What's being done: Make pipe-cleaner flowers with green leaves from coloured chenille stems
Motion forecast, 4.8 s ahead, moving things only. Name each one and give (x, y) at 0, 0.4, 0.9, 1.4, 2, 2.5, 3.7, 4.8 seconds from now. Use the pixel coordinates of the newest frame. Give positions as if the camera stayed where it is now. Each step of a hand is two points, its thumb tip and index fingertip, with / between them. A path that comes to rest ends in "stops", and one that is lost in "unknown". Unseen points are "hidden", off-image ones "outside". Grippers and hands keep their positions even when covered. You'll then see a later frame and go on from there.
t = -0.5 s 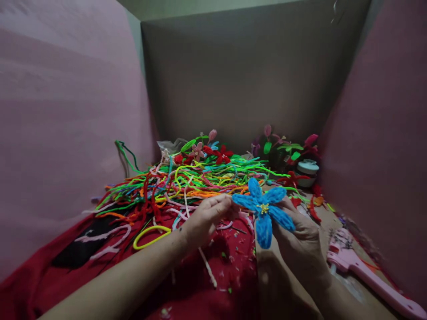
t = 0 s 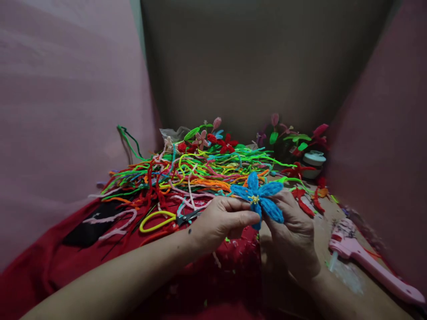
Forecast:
blue pipe-cleaner flower: (256, 200) (257, 199) (263, 200) (260, 201) (262, 202) (265, 192) (255, 194) (254, 193)
left hand: (259, 217)/(256, 225) (258, 218)/(255, 222) (243, 194)/(234, 207) (268, 234)/(263, 234) (242, 195)/(236, 209) (263, 219)/(258, 211) (247, 202)/(249, 213) (250, 203)/(247, 212)
right hand: (260, 207)/(256, 210) (257, 206)/(255, 211) (263, 206)/(261, 204) (262, 209)/(258, 207) (261, 210)/(258, 211) (263, 197)/(257, 192) (255, 202)/(252, 199) (251, 203)/(245, 202)

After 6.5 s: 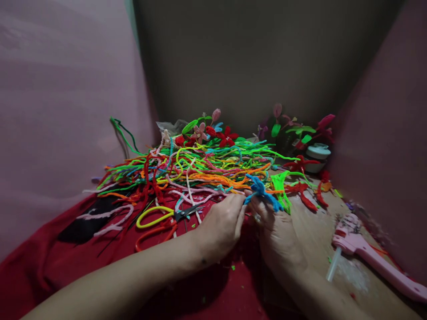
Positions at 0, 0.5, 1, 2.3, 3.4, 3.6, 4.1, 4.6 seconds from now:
left hand: (246, 208)/(254, 208) (251, 200)/(245, 216) (251, 206)/(249, 216) (252, 204)/(245, 215) (253, 204)/(244, 217) (252, 202)/(243, 216) (249, 203)/(249, 215) (245, 216)/(247, 203)
right hand: (252, 196)/(246, 195) (252, 198)/(243, 190) (255, 200)/(252, 208) (254, 200)/(247, 201) (252, 201)/(244, 189) (254, 200)/(242, 193) (257, 201)/(251, 206) (255, 200)/(251, 191)

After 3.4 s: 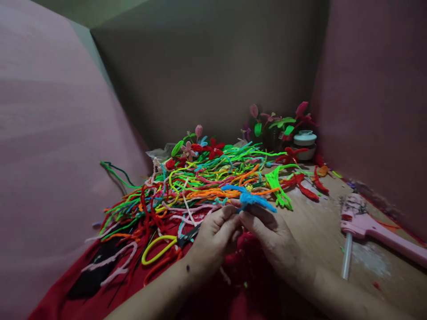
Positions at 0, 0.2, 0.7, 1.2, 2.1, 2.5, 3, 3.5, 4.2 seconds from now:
left hand: (244, 215)/(239, 230) (242, 213)/(238, 230) (241, 214)/(244, 227) (243, 227)/(243, 213) (240, 213)/(241, 225) (248, 222)/(248, 230) (241, 225)/(245, 226) (242, 213)/(240, 226) (239, 225)/(241, 231)
right hand: (241, 213)/(232, 202) (244, 211)/(232, 206) (247, 211)/(243, 217) (247, 210)/(242, 201) (243, 212)/(235, 210) (247, 207)/(236, 204) (245, 210)/(236, 204) (245, 210)/(235, 207) (245, 211)/(237, 203)

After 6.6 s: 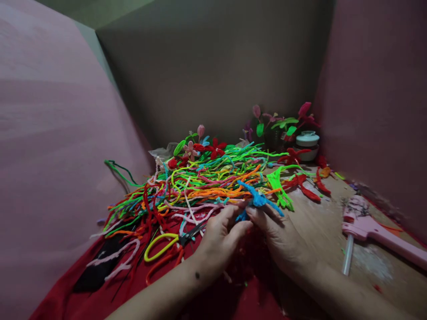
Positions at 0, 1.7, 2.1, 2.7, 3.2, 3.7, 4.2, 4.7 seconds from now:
blue pipe-cleaner flower: (258, 200) (258, 189) (254, 193) (256, 194) (270, 190) (256, 192) (248, 199) (248, 195)
left hand: (250, 222)/(251, 221) (235, 209)/(240, 219) (270, 211)/(266, 220) (265, 214)/(266, 218) (237, 202)/(241, 207) (260, 228)/(257, 214) (240, 220)/(247, 230) (242, 214)/(245, 222)
right hand: (251, 208)/(241, 199) (258, 199)/(257, 203) (256, 202)/(254, 205) (259, 204)/(255, 204) (260, 202)/(256, 204) (252, 203)/(246, 202) (230, 216)/(248, 230) (245, 211)/(233, 209)

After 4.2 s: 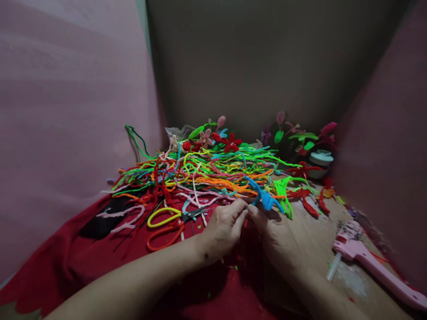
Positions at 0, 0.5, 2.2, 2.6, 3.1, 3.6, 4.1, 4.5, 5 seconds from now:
right hand: (249, 204)/(263, 220) (254, 206)/(243, 201) unknown

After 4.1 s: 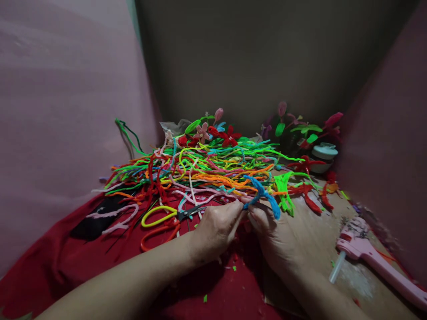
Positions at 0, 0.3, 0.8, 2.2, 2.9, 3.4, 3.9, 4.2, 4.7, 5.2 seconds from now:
blue pipe-cleaner flower: (262, 194) (261, 190) (267, 194) (259, 208) (266, 209) (252, 232) (247, 234) (279, 189) (267, 197) (266, 194)
left hand: (243, 215)/(249, 218) (250, 207)/(245, 219) (252, 214)/(253, 223) (246, 228)/(235, 236) (254, 221)/(257, 218) (243, 205)/(246, 206) (247, 208)/(248, 211) (251, 214)/(255, 202) (244, 218)/(248, 218) (253, 211)/(248, 225)
right hand: (249, 202)/(250, 201) (252, 203)/(258, 217) (255, 205)/(246, 204) (246, 224)/(246, 231) (257, 217)/(253, 224) (255, 230)/(243, 220) (246, 236)/(239, 225) (263, 204)/(252, 198) (256, 206)/(247, 196) (252, 208)/(242, 196)

